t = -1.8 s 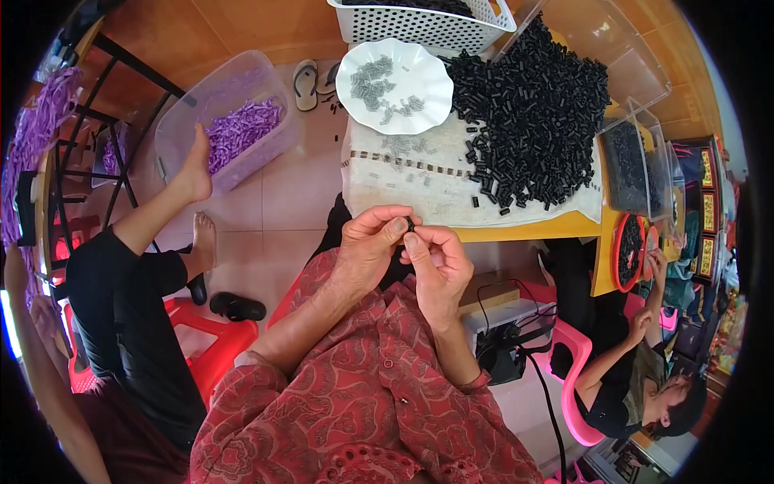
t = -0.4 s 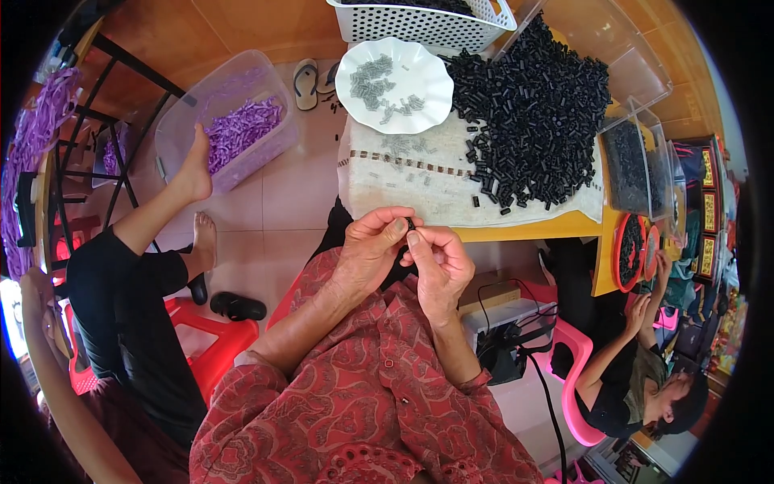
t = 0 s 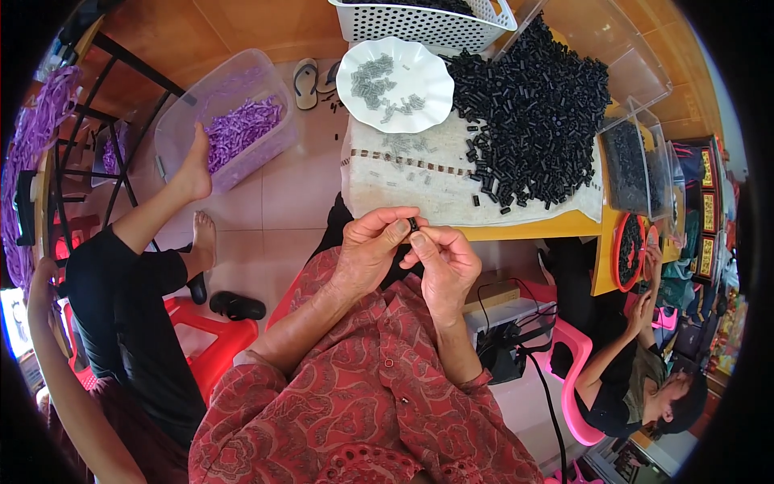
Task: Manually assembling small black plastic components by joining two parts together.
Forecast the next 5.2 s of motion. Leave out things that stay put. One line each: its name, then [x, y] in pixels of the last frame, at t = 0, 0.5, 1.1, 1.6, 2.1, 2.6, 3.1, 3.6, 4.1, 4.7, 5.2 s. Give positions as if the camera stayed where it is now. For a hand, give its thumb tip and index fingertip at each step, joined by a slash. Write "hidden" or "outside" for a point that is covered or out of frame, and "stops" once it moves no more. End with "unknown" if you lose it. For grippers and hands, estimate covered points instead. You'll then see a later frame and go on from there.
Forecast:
left hand: [402, 224]/[413, 212] [399, 224]/[412, 212] [402, 222]/[413, 212] [401, 222]/[409, 210] [399, 222]/[407, 211] [401, 222]/[411, 211] [405, 224]/[416, 210] [408, 239]/[415, 200] [414, 255]/[420, 212] [409, 240]/[418, 209] [391, 217]/[404, 202]
right hand: [421, 238]/[422, 235] [412, 238]/[428, 234] [412, 240]/[427, 232] [411, 235]/[427, 235] [414, 234]/[418, 239] [414, 235]/[434, 231] [406, 239]/[426, 215] [413, 241]/[431, 216] [412, 245]/[430, 223] [414, 244]/[433, 221] [417, 240]/[425, 232]

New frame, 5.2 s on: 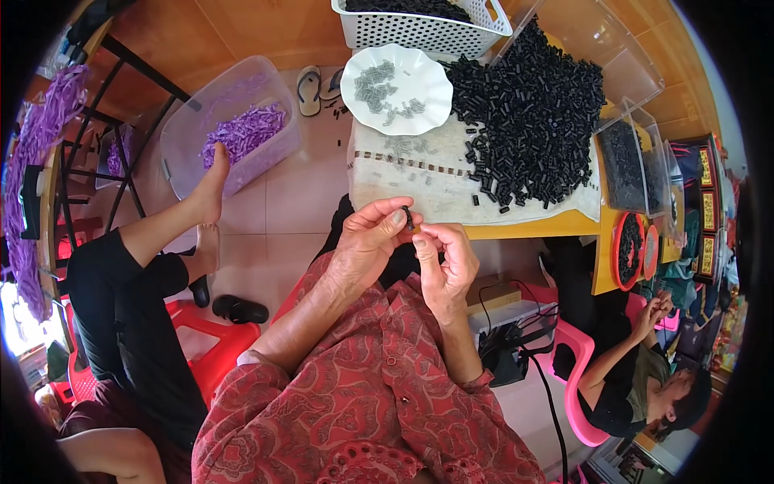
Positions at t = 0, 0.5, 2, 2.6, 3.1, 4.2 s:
black plastic barrel: [408, 217] [410, 217] [411, 224] [412, 223] [411, 228] [417, 243]
left hand: [395, 215]/[406, 201] [398, 215]/[410, 201] [400, 220]/[410, 208] [400, 222]/[408, 211] [401, 222]/[410, 208] [409, 262]/[424, 224]
right hand: [419, 237]/[427, 229] [414, 237]/[420, 234] [407, 238]/[422, 235] [410, 241]/[415, 241] [403, 241]/[428, 215] [413, 248]/[427, 235]

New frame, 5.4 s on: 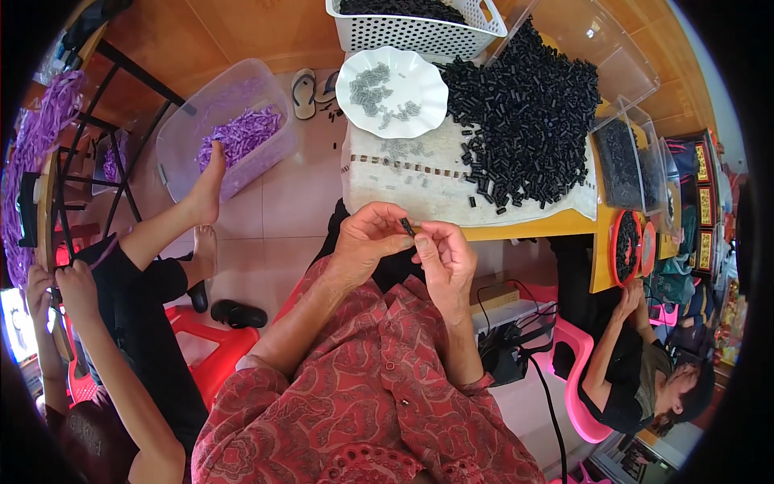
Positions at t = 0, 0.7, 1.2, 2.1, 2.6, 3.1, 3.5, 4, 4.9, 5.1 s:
black plastic barrel: [406, 225] [404, 224] [404, 223] [396, 213] [390, 210] [355, 188] [361, 192] [368, 194] [380, 203] [374, 199]
small black plastic plunger: [412, 234] [409, 229] [407, 227] [413, 226] [417, 226] [418, 209] hidden hidden hidden [418, 207]
left hand: [407, 240]/[404, 215] [398, 229]/[406, 213] [397, 227]/[403, 214] [384, 214]/[396, 199] [380, 211]/[394, 202] [344, 189]/[355, 176] [350, 192]/[359, 179] [355, 194]/[367, 183] [367, 203]/[378, 191] [364, 199]/[375, 186]
right hand: [420, 238]/[423, 230] [415, 235]/[415, 232] [410, 235]/[413, 234] [421, 231]/[420, 223] [424, 234]/[423, 225] [424, 216]/[427, 209] [401, 193]/[402, 187] [396, 202]/[404, 200] [406, 210]/[411, 211] [437, 216]/[438, 210]

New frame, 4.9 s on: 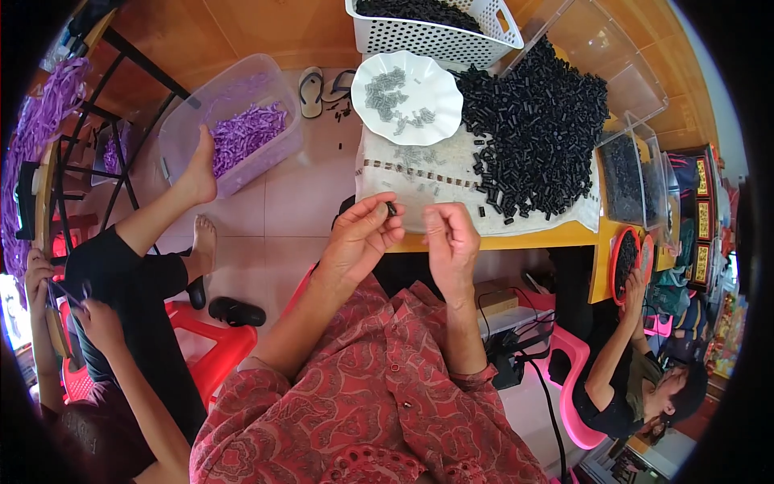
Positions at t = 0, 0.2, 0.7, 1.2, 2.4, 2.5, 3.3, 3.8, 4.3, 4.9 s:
black plastic barrel: [391, 209] [385, 205] [396, 212] [401, 217] [410, 225] [410, 225] [411, 226] stops
small black plastic plunger: hidden [428, 214] [430, 214] [416, 229] [415, 231] [415, 231] [415, 232] [415, 231] [418, 233] hidden
left hand: [378, 209]/[390, 197] [375, 205]/[386, 192] [386, 212]/[396, 199] [391, 216]/[400, 204] [401, 226]/[410, 212] [401, 226]/[410, 212] [400, 226]/[409, 212] [400, 225]/[409, 211] [404, 229]/[414, 216] [406, 231]/[416, 220]
right hand: [418, 218]/[422, 219] [446, 224]/[448, 218] [438, 223]/[441, 215] [421, 239]/[425, 231] [419, 239]/[421, 237] [419, 239]/[421, 237] [420, 242]/[421, 233] [419, 242]/[421, 232] [423, 241]/[423, 237] [421, 243]/[423, 239]

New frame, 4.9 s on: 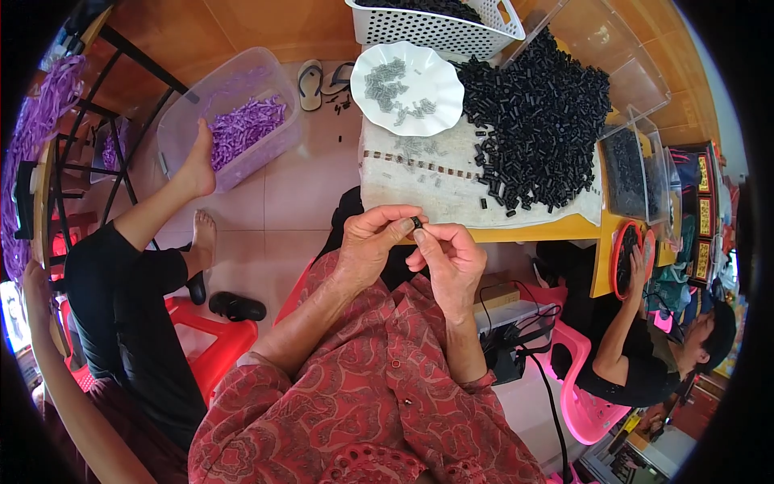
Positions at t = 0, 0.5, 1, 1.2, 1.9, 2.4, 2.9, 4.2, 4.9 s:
black plastic barrel: [484, 203] [484, 203] [484, 203] [484, 203] [484, 203] [484, 203] [484, 203] [479, 202] [444, 203]
tiny metal spring: hidden hidden hidden hidden hidden hidden hidden [409, 201] [427, 227]
left hand: [407, 224]/[417, 212] [411, 223]/[418, 201] [418, 246]/[426, 209] [420, 249]/[426, 212] [413, 233]/[420, 202] [403, 96]/[408, 94] [413, 36]/[409, 43] [400, 201]/[403, 195] [423, 225]/[431, 211]
right hand: [423, 235]/[425, 232] [419, 239]/[430, 211] [423, 239]/[434, 216] [422, 240]/[434, 220] [420, 234]/[430, 212] [425, 231]/[427, 222] [423, 237]/[423, 229] [480, 210]/[486, 207] [432, 239]/[436, 229]

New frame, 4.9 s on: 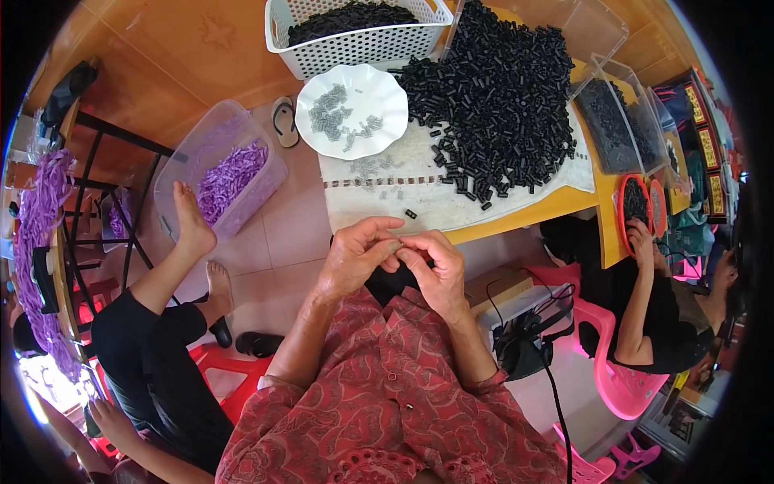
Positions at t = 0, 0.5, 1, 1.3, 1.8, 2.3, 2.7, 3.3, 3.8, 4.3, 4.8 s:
black plastic barrel: [411, 214] [411, 216] [414, 221] [418, 222] [419, 231] [411, 238] [389, 244] [374, 245] stops
tiny metal spring: [398, 242] [423, 238] [425, 227] [427, 226] hidden hidden hidden hidden hidden hidden hidden
left hand: [394, 241]/[400, 225] [399, 219]/[409, 209] [409, 226]/[415, 215] [411, 230]/[418, 215] [411, 238]/[418, 221] [401, 242]/[409, 228] [380, 248]/[387, 238] [366, 251]/[371, 241] stops
right hand: [405, 252]/[406, 242] [427, 242]/[429, 236] [436, 235]/[435, 226] [436, 234]/[436, 225] [432, 238]/[432, 232] [429, 243]/[427, 235] [432, 228]/[432, 222] stops

